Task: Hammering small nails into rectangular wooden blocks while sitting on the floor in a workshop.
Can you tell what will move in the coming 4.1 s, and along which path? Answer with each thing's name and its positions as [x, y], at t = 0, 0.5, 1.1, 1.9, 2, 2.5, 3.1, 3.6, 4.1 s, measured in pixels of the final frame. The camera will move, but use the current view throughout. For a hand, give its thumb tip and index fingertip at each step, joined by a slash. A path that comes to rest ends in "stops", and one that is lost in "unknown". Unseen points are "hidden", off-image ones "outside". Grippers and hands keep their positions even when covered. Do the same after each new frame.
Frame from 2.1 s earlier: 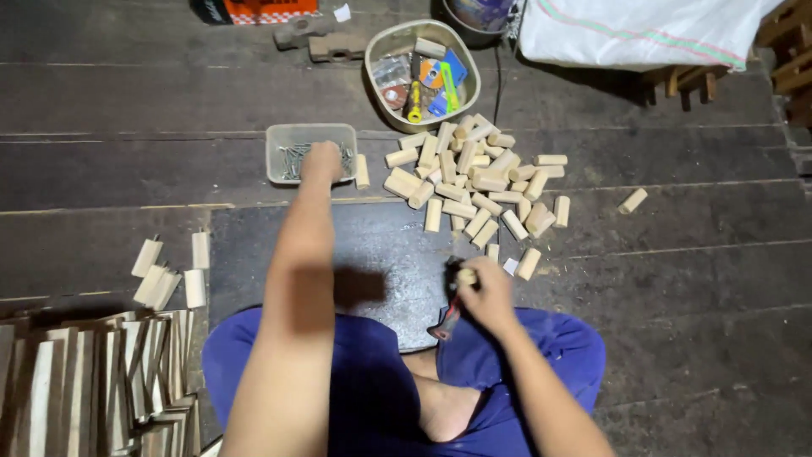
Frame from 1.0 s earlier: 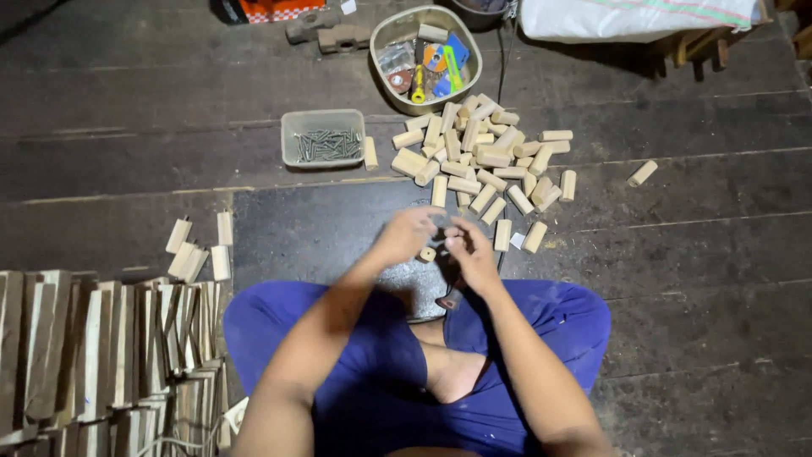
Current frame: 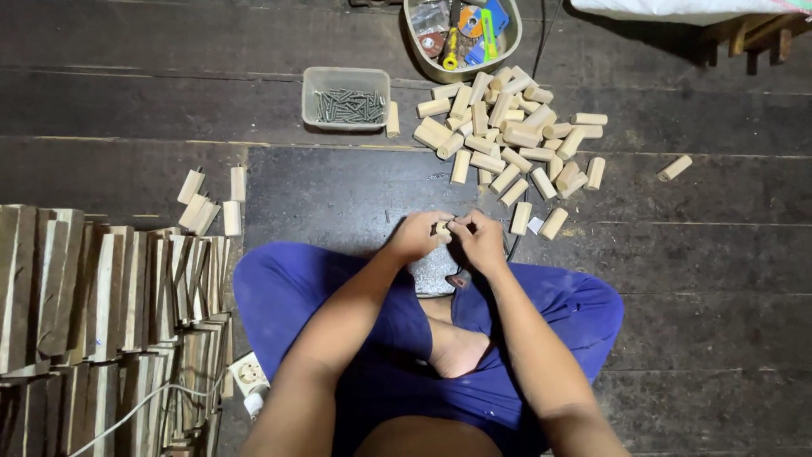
claw hammer with red and black handle: [462, 273] [462, 273] [484, 235] [488, 230] [490, 230] [492, 249] [479, 234] [472, 206] [464, 200]
small pale wooden block: [441, 228] [440, 227] [447, 233] [448, 231] [442, 235] [441, 246] [442, 233] [448, 239] [448, 240]
left hand: [448, 238]/[452, 219] [445, 232]/[445, 225] [452, 229]/[448, 230] [456, 233]/[456, 226] [453, 234]/[452, 229] [451, 244]/[450, 240] [450, 233]/[450, 226] [455, 240]/[462, 235] [453, 235]/[458, 229]
right hand: [450, 226]/[457, 226] [446, 225]/[455, 223] [463, 230]/[486, 231] [480, 238]/[487, 238] [485, 238]/[492, 238] [471, 280]/[498, 250] [464, 273]/[483, 236] [456, 238]/[483, 212] [454, 235]/[475, 215]

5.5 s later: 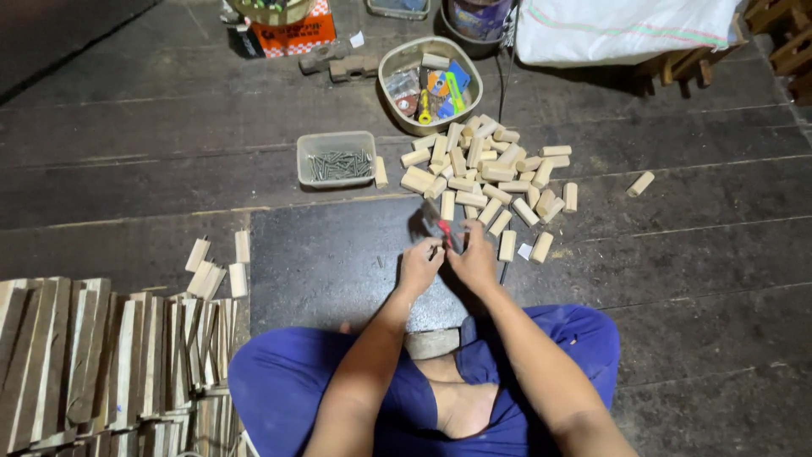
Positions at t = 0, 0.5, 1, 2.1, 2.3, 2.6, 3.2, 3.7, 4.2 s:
claw hammer with red and black handle: [444, 228] [446, 231] [448, 230] [458, 259] [465, 256] [472, 253] [469, 251] [467, 259] [464, 262]
right hand: [450, 251]/[463, 227] [447, 253]/[460, 237] [444, 250]/[463, 232] [457, 283]/[460, 253] [463, 283]/[464, 249] [467, 283]/[474, 248] [464, 283]/[471, 248] [467, 285]/[468, 250] [461, 284]/[466, 258]

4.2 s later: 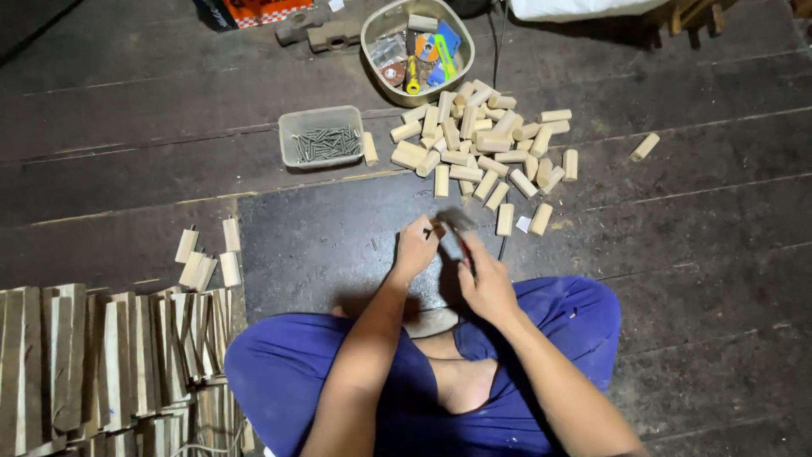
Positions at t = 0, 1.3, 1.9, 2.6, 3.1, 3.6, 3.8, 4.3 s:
claw hammer with red and black handle: [462, 241] [470, 227] [464, 237] [476, 233] [469, 239] [472, 233] [463, 241] [482, 252]
left hand: [436, 229]/[437, 231] [444, 230]/[443, 210] [443, 236]/[441, 237] [442, 235]/[443, 236] [445, 236]/[443, 231] stops
right hand: [459, 265]/[463, 237] [467, 259]/[472, 218] [466, 263]/[466, 226] [472, 264]/[477, 251] [470, 268]/[472, 242] [470, 265]/[474, 243] [469, 270]/[471, 251] [469, 277]/[474, 279]

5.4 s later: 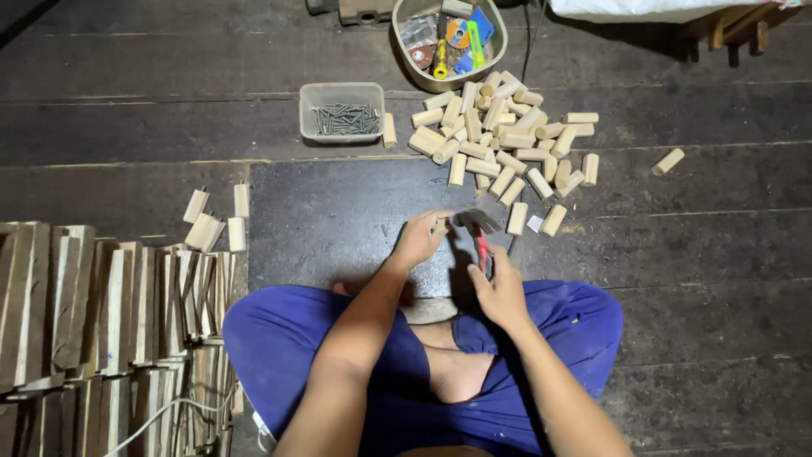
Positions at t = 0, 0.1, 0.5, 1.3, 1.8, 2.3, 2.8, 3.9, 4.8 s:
claw hammer with red and black handle: [480, 240] [475, 237] [462, 235] [462, 237] [458, 235] [477, 235] [465, 230] [466, 233] [519, 258]
small pale wooden block: [441, 225] [442, 226] [437, 231] [437, 231] [433, 226] [434, 227] [436, 222] [437, 222] [228, 184]
left hand: [448, 229]/[455, 214] [446, 228]/[455, 215] [438, 234]/[445, 225] [440, 235]/[441, 230] [444, 234]/[448, 220] [442, 230]/[441, 223] [443, 228]/[446, 224] [443, 229]/[440, 229] [264, 173]/[225, 172]
right hand: [471, 269]/[481, 250] [467, 264]/[476, 244] [463, 264]/[465, 228] [466, 268]/[463, 234] [469, 266]/[468, 249] [472, 263]/[478, 238] [473, 260]/[478, 251] [470, 262]/[473, 257] [514, 273]/[531, 252]

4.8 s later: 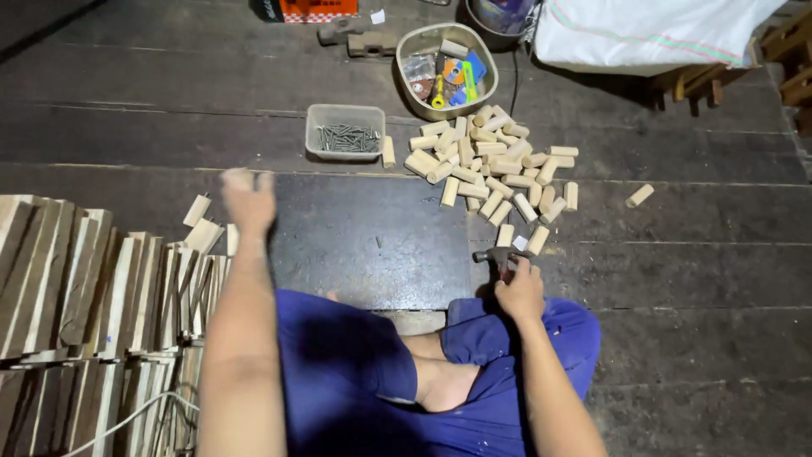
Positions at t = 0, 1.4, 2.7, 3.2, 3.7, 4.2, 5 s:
claw hammer with red and black handle: [505, 265] [500, 260] [497, 253] [499, 254] [496, 255] [497, 249] [462, 243]
small pale wooden block: [237, 180] [277, 232] stops
small pale wooden block: [449, 192] [424, 234] [426, 231] [428, 231] [428, 234] [431, 232] [433, 229]
small bunch of nails: hidden [378, 219] [411, 227] [413, 227] hidden hidden [426, 234]
left hand: [270, 175]/[232, 171] [380, 230]/[383, 216] [426, 223]/[425, 223] [428, 224]/[428, 225] [428, 232]/[428, 229] [434, 234]/[436, 228] [433, 230]/[442, 225]
right hand: [501, 279]/[516, 260] [416, 243]/[424, 229] [484, 265]/[499, 250] [486, 265]/[501, 251] [484, 268]/[502, 258] [486, 264]/[497, 268] [449, 266]/[465, 235]

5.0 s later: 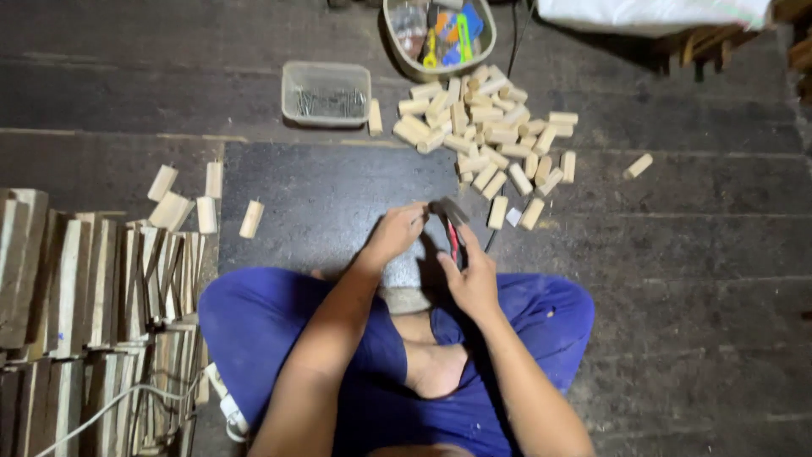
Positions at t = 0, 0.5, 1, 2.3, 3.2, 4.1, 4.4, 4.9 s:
claw hammer with red and black handle: [453, 232] [450, 225] [447, 227] [447, 223] [454, 226] [437, 234] [440, 227] [445, 226]
left hand: [422, 216]/[431, 211] [418, 215]/[425, 211] [420, 216]/[425, 212] [417, 227]/[419, 224] [422, 225]/[424, 212] [417, 227]/[422, 212] [415, 230]/[423, 215] [416, 231]/[417, 223]
right hand: [439, 257]/[457, 223] [437, 249]/[451, 217] [442, 251]/[448, 224] [438, 249]/[450, 222] [446, 253]/[458, 216] [440, 257]/[441, 225] [439, 255]/[443, 223] [440, 254]/[447, 222]

